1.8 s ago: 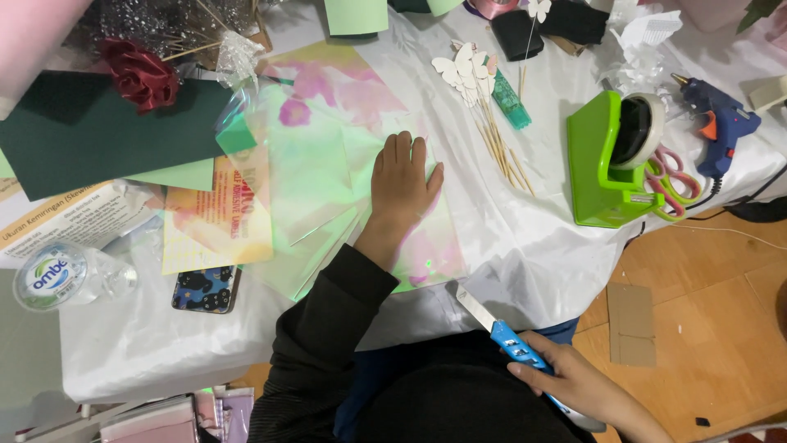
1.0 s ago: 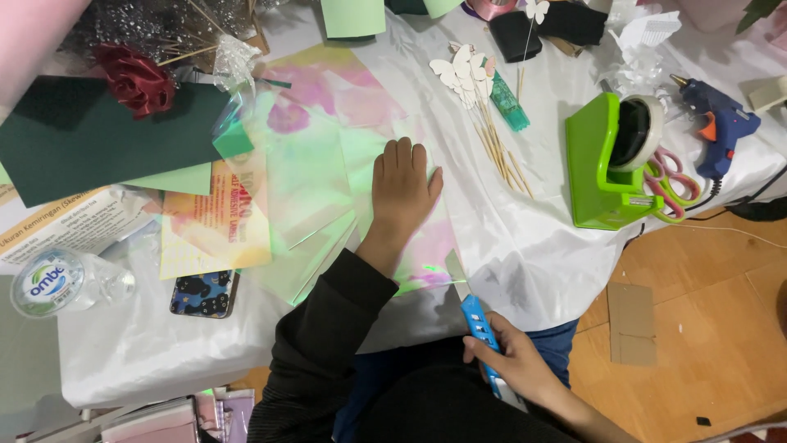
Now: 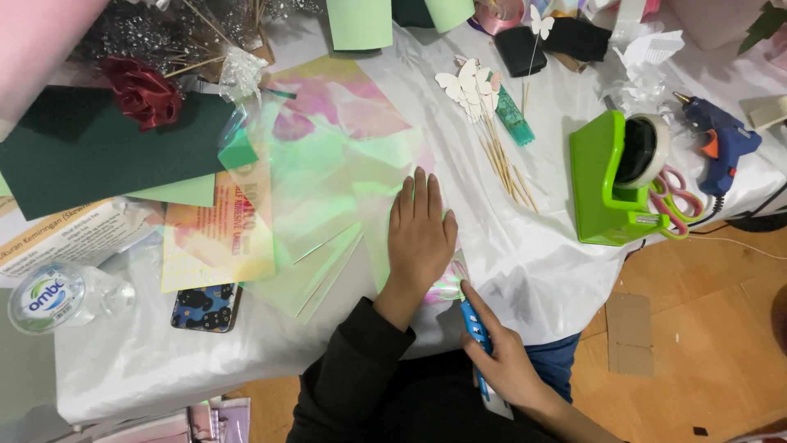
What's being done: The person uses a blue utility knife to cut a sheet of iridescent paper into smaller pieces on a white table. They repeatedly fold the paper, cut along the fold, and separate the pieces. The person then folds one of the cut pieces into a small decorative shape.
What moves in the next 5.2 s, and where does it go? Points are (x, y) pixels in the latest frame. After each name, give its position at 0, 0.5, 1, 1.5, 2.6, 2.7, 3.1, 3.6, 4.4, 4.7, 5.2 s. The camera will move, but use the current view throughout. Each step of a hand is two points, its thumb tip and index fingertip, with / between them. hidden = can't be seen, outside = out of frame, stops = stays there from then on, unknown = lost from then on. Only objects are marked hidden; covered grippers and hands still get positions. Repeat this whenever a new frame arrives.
blue utility knife: (478, 335) (482, 332) (488, 330) (503, 331) (485, 314) (483, 312) (487, 310) (492, 309) (478, 278) (488, 311) (486, 311)
iridescent paper sheet: (412, 240) (413, 238) (415, 236) (412, 236) (414, 236) (414, 237) (415, 234) (415, 233) (414, 234) (423, 254) (423, 251)
left hand: (449, 211)/(433, 177) (463, 215)/(433, 176) (465, 216)/(433, 177) (465, 215)/(432, 175) (454, 211)/(433, 176) (454, 210)/(433, 176) (455, 210)/(433, 176) (449, 212)/(433, 176) (476, 224)/(433, 178) (484, 255)/(446, 207) (453, 255)/(449, 221)
right hand: (465, 337)/(463, 280) (468, 331)/(491, 274) (478, 336)/(487, 296) (496, 341)/(499, 333) (479, 325)/(480, 293) (475, 319)/(477, 290) (482, 320)/(482, 290) (489, 323)/(487, 293) (473, 286)/(474, 262) (484, 328)/(486, 291) (482, 330)/(484, 300)

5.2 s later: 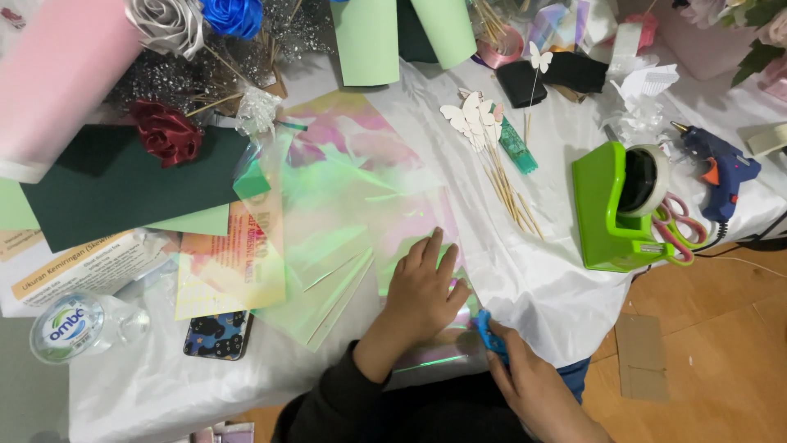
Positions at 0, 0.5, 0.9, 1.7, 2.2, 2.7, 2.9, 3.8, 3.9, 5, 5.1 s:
blue utility knife: (492, 338) (491, 341) (488, 333) (489, 324) (487, 309) (480, 284) (478, 278) (480, 265) (478, 257) (479, 212) (503, 201)
left hand: (458, 282)/(453, 248) (439, 239)/(441, 248) (450, 241)/(449, 214) (452, 241)/(449, 207) (451, 241)/(448, 207) (465, 243)/(446, 205) (465, 243)/(445, 204) (471, 243)/(436, 194) stops
right hand: (488, 358)/(489, 327) (484, 358)/(489, 328) (484, 349)/(488, 321) (487, 338)/(486, 310) (485, 321)/(483, 300) (476, 294)/(476, 277) (475, 288)/(475, 270) (477, 273)/(473, 256) (477, 268)/(473, 248) (470, 224)/(476, 197) (481, 226)/(507, 178)

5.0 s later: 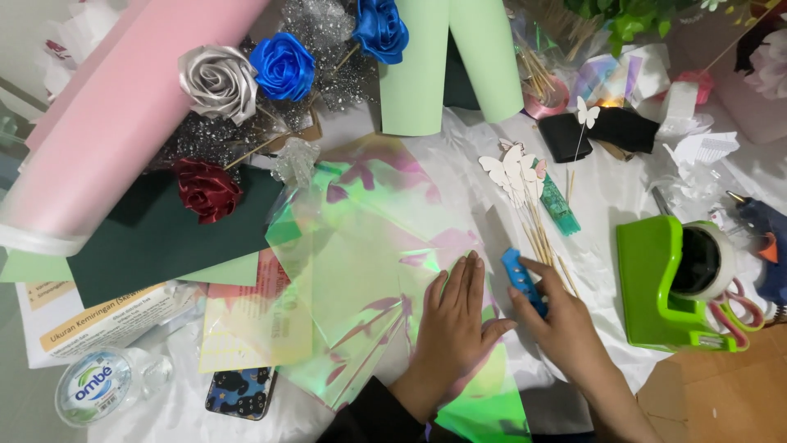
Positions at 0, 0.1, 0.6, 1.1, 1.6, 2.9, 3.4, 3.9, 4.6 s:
blue utility knife: (524, 283) (551, 274) (598, 233) (593, 247) (598, 260) stops
iridescent paper sheet: (467, 354) (467, 356) (470, 345) (458, 329) (442, 335) (556, 253) (521, 252) (505, 322) (557, 412)
left hand: (517, 323)/(481, 263) (516, 322)/(481, 263) (486, 293)/(477, 276) (463, 286)/(474, 277) (448, 297)/(471, 297) (504, 357)/(475, 312) (423, 287)/(404, 244) (452, 340)/(454, 303) (521, 403)/(548, 367)
right hand: (513, 295)/(519, 263) (525, 297)/(554, 247) (597, 259)/(616, 230) (581, 265)/(616, 234) (485, 403)/(457, 382) (657, 301)/(662, 277) (627, 320)/(618, 294) (589, 352)/(577, 315) (610, 386)/(621, 320)

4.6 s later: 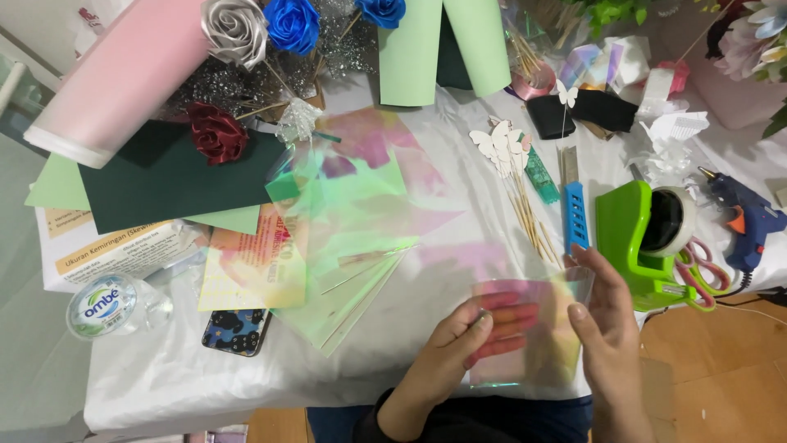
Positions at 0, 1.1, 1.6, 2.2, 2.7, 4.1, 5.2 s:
iridescent paper sheet: (526, 330) (504, 327) (453, 287) (450, 288) (447, 286) (466, 287) (465, 283)
left hand: (491, 315)/(520, 291) (453, 304)/(461, 291) (405, 271)/(405, 260) (401, 269)/(399, 259) (407, 319)/(395, 289) (457, 266)/(475, 241) (455, 264)/(471, 242)
right hand: (574, 306)/(588, 253) (544, 302)/(551, 292) (465, 282)/(479, 242) (459, 288)/(469, 248) (462, 291)/(471, 248) (463, 279)/(491, 229) (556, 321)/(564, 272)

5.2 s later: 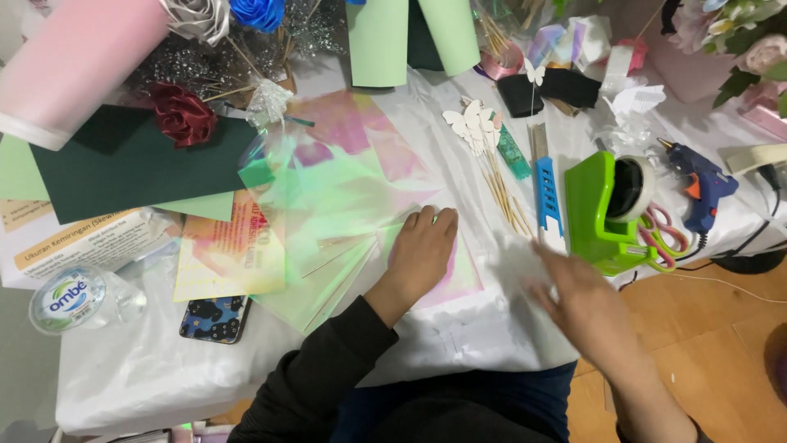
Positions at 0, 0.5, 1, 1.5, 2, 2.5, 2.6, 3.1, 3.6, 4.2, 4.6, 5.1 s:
blue utility knife: (547, 192) (540, 189) (555, 359) (526, 362) (503, 343) (503, 333) (503, 332) (504, 330) (511, 343) (502, 337) (500, 325) (494, 323)
iridescent paper sheet: (443, 261) (440, 260) (438, 260) (439, 259) (431, 260) (432, 258) (432, 257) (432, 256) (435, 260) (431, 264) (431, 266) (430, 278)
left hand: (433, 244)/(446, 221) (442, 244)/(448, 221) (457, 242)/(451, 219) (455, 244)/(450, 219) (466, 245)/(452, 218) (469, 246)/(452, 215) (468, 246)/(453, 214) (468, 246)/(452, 212) (473, 252)/(460, 218) (471, 256)/(460, 220) (472, 260)/(460, 224) (473, 275)/(461, 237)
right hand: (529, 289)/(535, 242) (546, 217)/(563, 176) (565, 399)/(551, 376) (519, 370)/(509, 367) (492, 341)/(482, 336) (493, 323)/(476, 329) (493, 324)/(476, 329) (495, 322)/(479, 330) (501, 335)/(485, 344) (492, 329)/(475, 336) (490, 315)/(471, 324) (484, 315)/(472, 321)

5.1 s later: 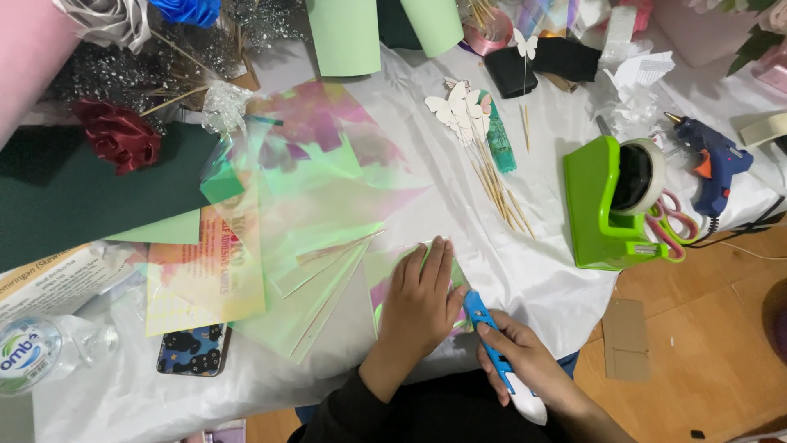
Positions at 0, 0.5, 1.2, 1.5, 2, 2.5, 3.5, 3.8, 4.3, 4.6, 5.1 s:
blue utility knife: (491, 337) (491, 334) (488, 320) (484, 313) (566, 201) (552, 165) (552, 180) stops
iridescent paper sheet: (419, 292) (419, 293) (419, 291) (417, 290) (413, 294) (437, 249) (426, 277) (428, 308) (451, 294) (448, 263) (460, 250)
small iridescent paper piece: hidden hidden hidden hidden hidden hidden hidden hidden hidden (413, 289) (375, 248)
left hand: (466, 285)/(450, 244) (464, 285)/(448, 244) (459, 283)/(446, 243) (460, 282)/(443, 243) (456, 285)/(441, 246) (443, 235)/(450, 214) (386, 317)/(376, 291) (385, 314)/(347, 274) (419, 305)/(377, 257) (422, 291)/(370, 239) (362, 241)/(346, 217)
right hand: (480, 325)/(467, 330) (480, 321)/(471, 329) (475, 303)/(478, 323) (473, 297)/(475, 317) (554, 222)/(590, 173) (544, 190)/(553, 153) (446, 341)/(437, 296) (463, 334)/(442, 320) (481, 318)/(472, 308) (494, 308)/(480, 292) (521, 264)/(511, 258)

